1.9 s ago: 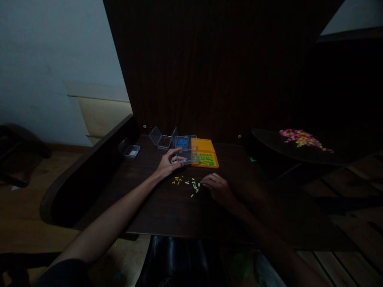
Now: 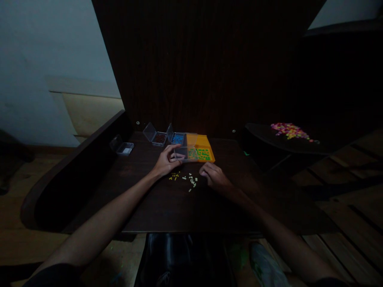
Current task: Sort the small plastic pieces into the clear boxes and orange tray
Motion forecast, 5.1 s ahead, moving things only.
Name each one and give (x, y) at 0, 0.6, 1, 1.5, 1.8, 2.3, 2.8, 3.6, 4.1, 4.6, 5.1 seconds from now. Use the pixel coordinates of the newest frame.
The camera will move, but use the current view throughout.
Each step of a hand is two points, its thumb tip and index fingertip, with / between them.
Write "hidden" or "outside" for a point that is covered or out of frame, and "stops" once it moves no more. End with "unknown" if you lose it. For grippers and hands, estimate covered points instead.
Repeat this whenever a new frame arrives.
right hand: (204, 171)/(201, 176) (187, 155)/(183, 156) (194, 153)/(185, 153) (197, 186)/(191, 175) (194, 183)/(188, 174) (194, 180)/(188, 177) (195, 178)/(194, 182) (199, 154)/(199, 156) (194, 155)/(191, 156) (200, 159)/(195, 160) (192, 186)/(187, 183)

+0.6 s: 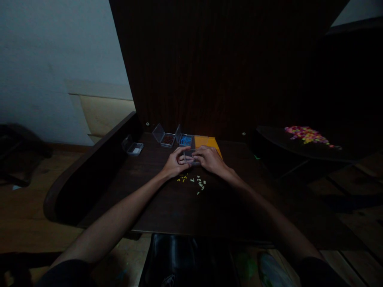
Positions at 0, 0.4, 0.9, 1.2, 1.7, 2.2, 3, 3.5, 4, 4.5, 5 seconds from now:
right hand: (195, 157)/(191, 158) (202, 155)/(194, 154) (205, 188)/(199, 177) (201, 185)/(195, 176) (201, 183)/(196, 179) (203, 180)/(202, 185) (208, 156)/(207, 158) (202, 157)/(199, 158) (208, 162)/(203, 162) (200, 189)/(194, 185) (205, 185)/(199, 186)

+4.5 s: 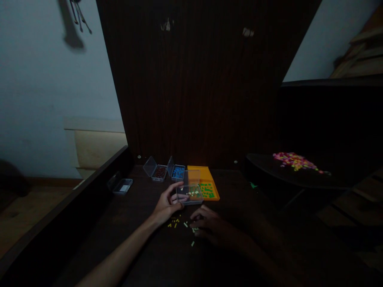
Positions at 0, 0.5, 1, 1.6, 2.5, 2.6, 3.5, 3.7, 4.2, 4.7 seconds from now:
small pale green plastic pieces: (194, 230) (195, 225) (198, 220) (193, 194) (192, 197) (190, 197) (193, 198) stops
right hand: (196, 236)/(189, 230) (202, 228)/(194, 230) (205, 221)/(199, 224) (195, 195)/(194, 199) (195, 192)/(190, 196) (196, 196)/(192, 198) (198, 213)/(194, 197) (198, 213)/(194, 201) (196, 214)/(194, 199) (195, 214)/(193, 200)

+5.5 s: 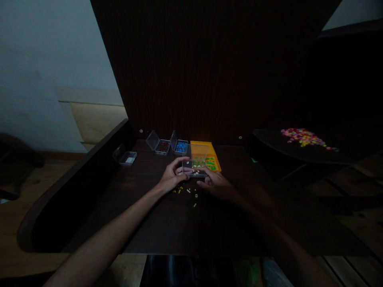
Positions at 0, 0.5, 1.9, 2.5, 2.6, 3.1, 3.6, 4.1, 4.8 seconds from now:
right hand: (198, 183)/(195, 172) (199, 189)/(197, 181) (194, 193)/(191, 195) (198, 189)/(196, 193) (198, 190)/(194, 192) (199, 189)/(194, 186) (196, 194)/(192, 192) (200, 190)/(197, 193) (206, 174)/(206, 177)

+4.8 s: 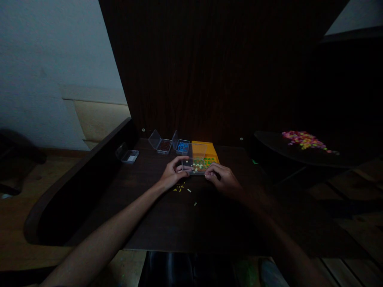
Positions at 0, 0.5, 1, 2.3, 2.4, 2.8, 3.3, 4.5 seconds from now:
left hand: (190, 176)/(188, 159) (194, 184)/(194, 163) (191, 183)/(192, 160) (189, 177)/(188, 160) (189, 177)/(188, 160) (189, 178)/(188, 160) (189, 177)/(188, 160) (191, 180)/(190, 160)
right hand: (206, 174)/(207, 177) (205, 175)/(204, 176) (210, 173)/(205, 174) (196, 199)/(195, 200) (196, 199)/(196, 201) (197, 201)/(199, 202) (193, 204)/(195, 203) (193, 170)/(193, 168)

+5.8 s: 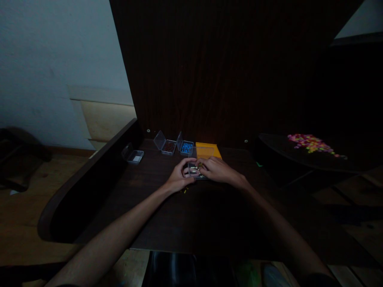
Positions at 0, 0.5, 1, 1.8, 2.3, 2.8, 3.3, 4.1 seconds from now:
clear hinged plastic box: (199, 167) (199, 167) (200, 168) (200, 169) (197, 168) (161, 140) (139, 138) (147, 138)
small pale green plastic pieces: (196, 170) (196, 170) (197, 169) (195, 172) (193, 170) (164, 142) (141, 140) (149, 141)
left hand: (197, 182)/(196, 162) (197, 182)/(196, 162) (197, 182)/(196, 161) (197, 182)/(196, 161) (196, 181)/(193, 159) (164, 151)/(153, 138) (146, 145)/(134, 138) (152, 145)/(144, 139)
right hand: (199, 168)/(196, 166) (195, 170)/(193, 168) (193, 172)/(193, 170) (199, 172)/(192, 171) (199, 169)/(192, 167) (224, 171)/(218, 172) (222, 177)/(215, 177) (221, 178)/(215, 179)

